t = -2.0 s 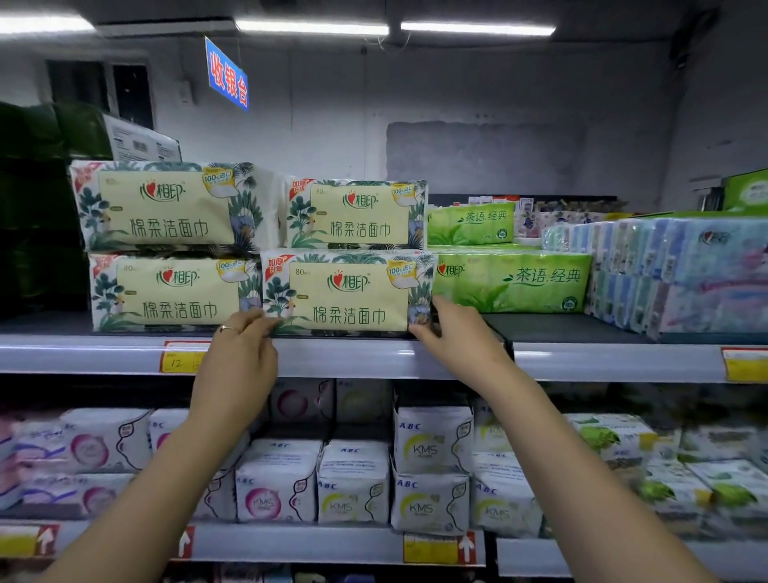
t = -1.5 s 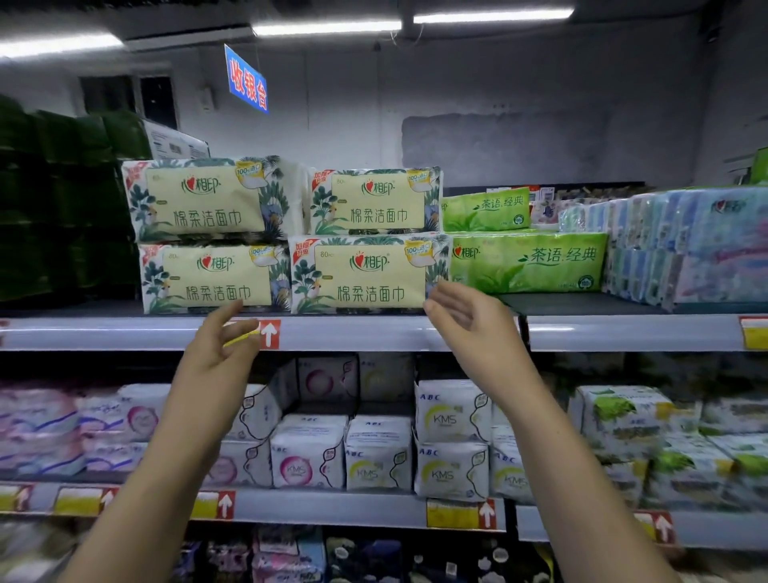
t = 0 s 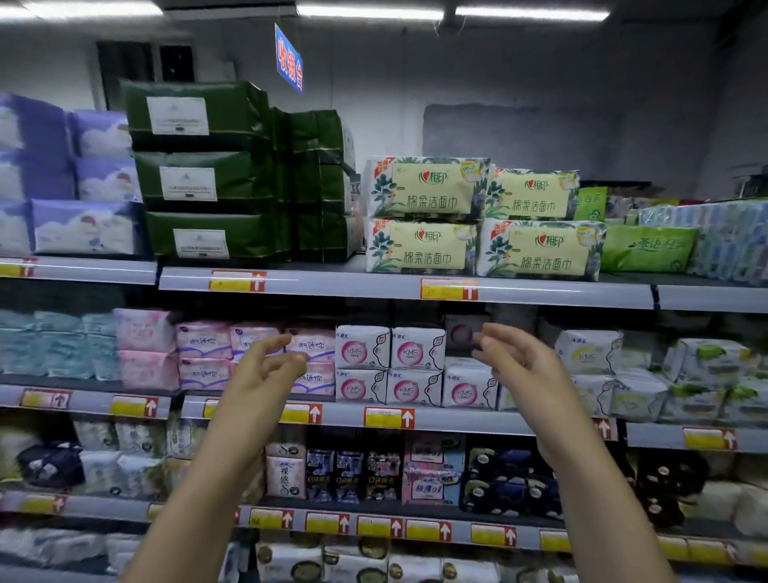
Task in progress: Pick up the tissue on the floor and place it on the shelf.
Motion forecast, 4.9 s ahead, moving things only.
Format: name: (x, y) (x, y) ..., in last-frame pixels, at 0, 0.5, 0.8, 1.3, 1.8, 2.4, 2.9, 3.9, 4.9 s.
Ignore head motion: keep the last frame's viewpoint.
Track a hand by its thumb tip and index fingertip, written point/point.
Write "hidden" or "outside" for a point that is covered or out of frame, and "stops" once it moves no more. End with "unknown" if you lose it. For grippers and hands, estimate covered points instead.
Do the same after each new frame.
left hand: (317, 351)/(304, 333) (314, 378)/(305, 357) (317, 427)/(309, 409) (325, 514)/(316, 500) outside outside outside outside outside
right hand: (482, 337)/(477, 321) (475, 366)/(482, 341) (466, 408)/(470, 385) (427, 481)/(428, 465) outside outside outside outside outside

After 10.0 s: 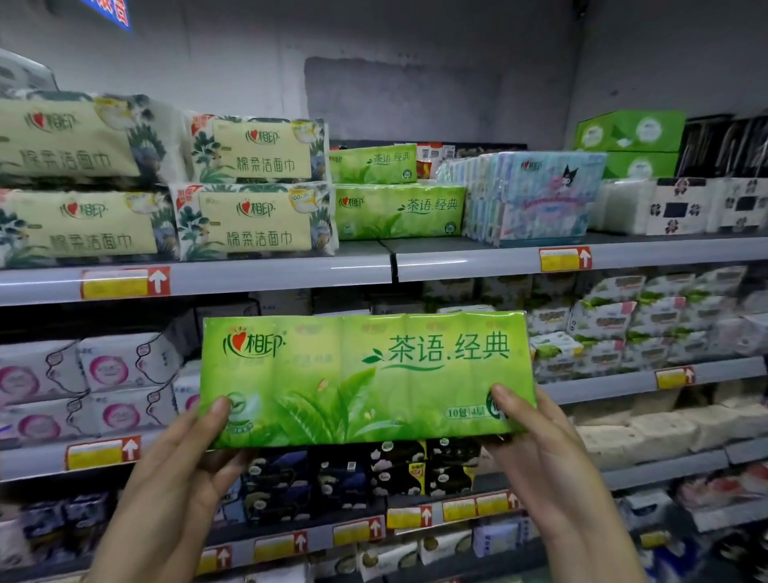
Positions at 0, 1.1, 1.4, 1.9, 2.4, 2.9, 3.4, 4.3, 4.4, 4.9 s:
green tissue pack: (367, 379) (440, 308) (452, 238) (441, 143) (421, 124) (411, 155) (407, 165) (404, 196) (404, 203) (404, 212)
left hand: (235, 418)/(243, 397) (357, 328)/(344, 328) (374, 270)/(358, 263) (361, 162)/(341, 154) (346, 140)/(333, 123) (355, 158)/(342, 159) (357, 172)/(339, 178) (352, 192)/(342, 162) (351, 193)/(342, 175) (351, 195)/(339, 195)
right hand: (494, 392)/(496, 347) (547, 319)/(528, 290) (534, 247)/(523, 227) (506, 160)/(506, 147) (486, 118)/(480, 120) (464, 159)/(460, 146) (460, 167)/(458, 152) (450, 198)/(456, 182) stops

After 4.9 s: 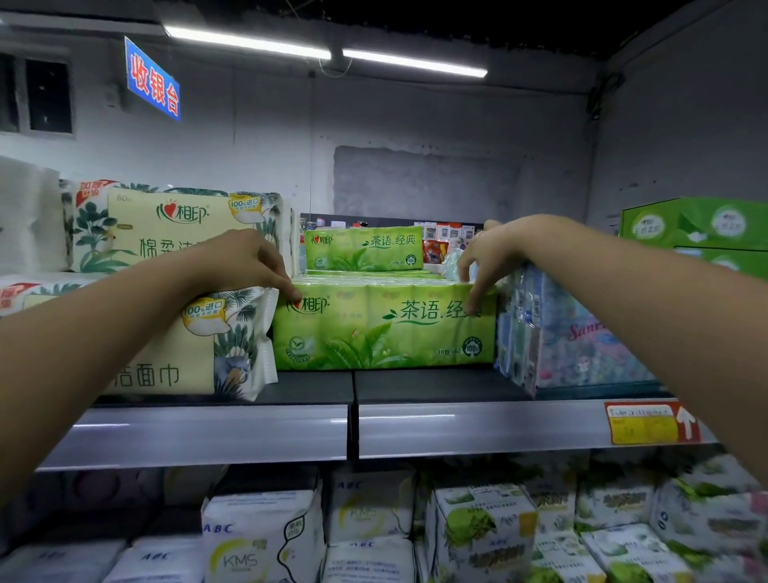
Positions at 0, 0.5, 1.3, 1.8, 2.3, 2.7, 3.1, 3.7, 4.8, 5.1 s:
left hand: (307, 296)/(290, 295) (303, 267)/(275, 287) (269, 225)/(221, 276) (250, 260)/(242, 289) (247, 372)/(260, 358) (260, 504)/(282, 485) outside/(255, 536) outside unknown
right hand: (458, 311)/(470, 284) (451, 297)/(474, 292) (552, 134)/(536, 189) (623, 238)/(596, 267) (717, 383)/(675, 348) (729, 507)/(691, 468) (748, 577)/(706, 545) outside unknown

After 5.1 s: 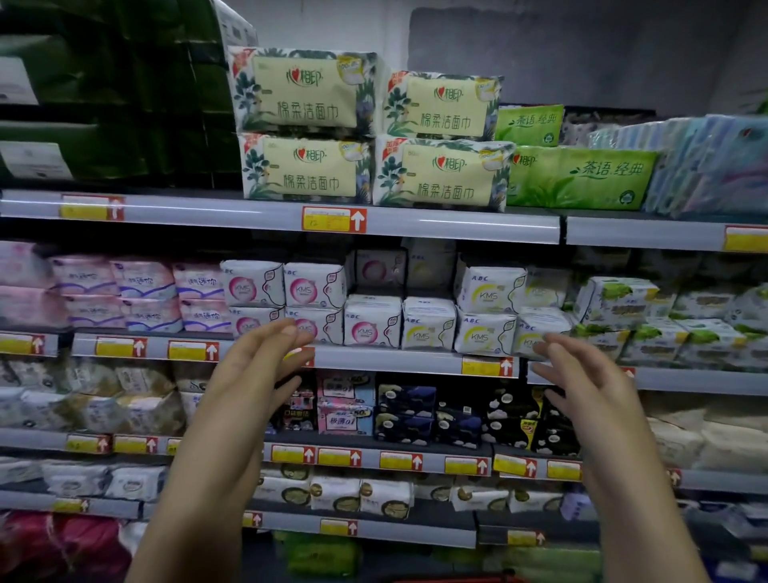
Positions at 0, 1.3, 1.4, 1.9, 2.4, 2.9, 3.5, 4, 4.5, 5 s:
left hand: (291, 327)/(302, 317) (135, 321)/(150, 315) (149, 339)/(153, 331) (220, 402)/(227, 398) (241, 477)/(241, 478) (246, 567)/(251, 565) outside outside outside outside
right hand: (549, 340)/(539, 330) (365, 348)/(361, 338) (366, 362)/(364, 352) (353, 404)/(346, 401) (355, 485)/(348, 482) (341, 579)/(347, 566) outside outside outside outside

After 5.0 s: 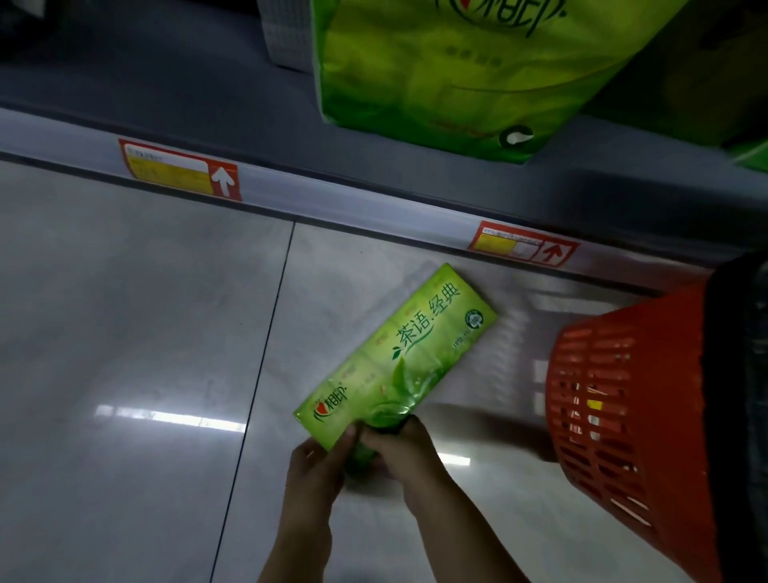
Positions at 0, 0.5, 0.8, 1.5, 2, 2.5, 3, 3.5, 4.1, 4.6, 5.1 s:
left hand: (366, 429)/(359, 428) (338, 397)/(322, 387) (310, 373)/(303, 360) (274, 405)/(263, 398) outside unknown
right hand: (344, 432)/(362, 417) (426, 327)/(474, 330) (458, 299)/(485, 304) (467, 350)/(472, 366) (546, 500)/(464, 518) unknown

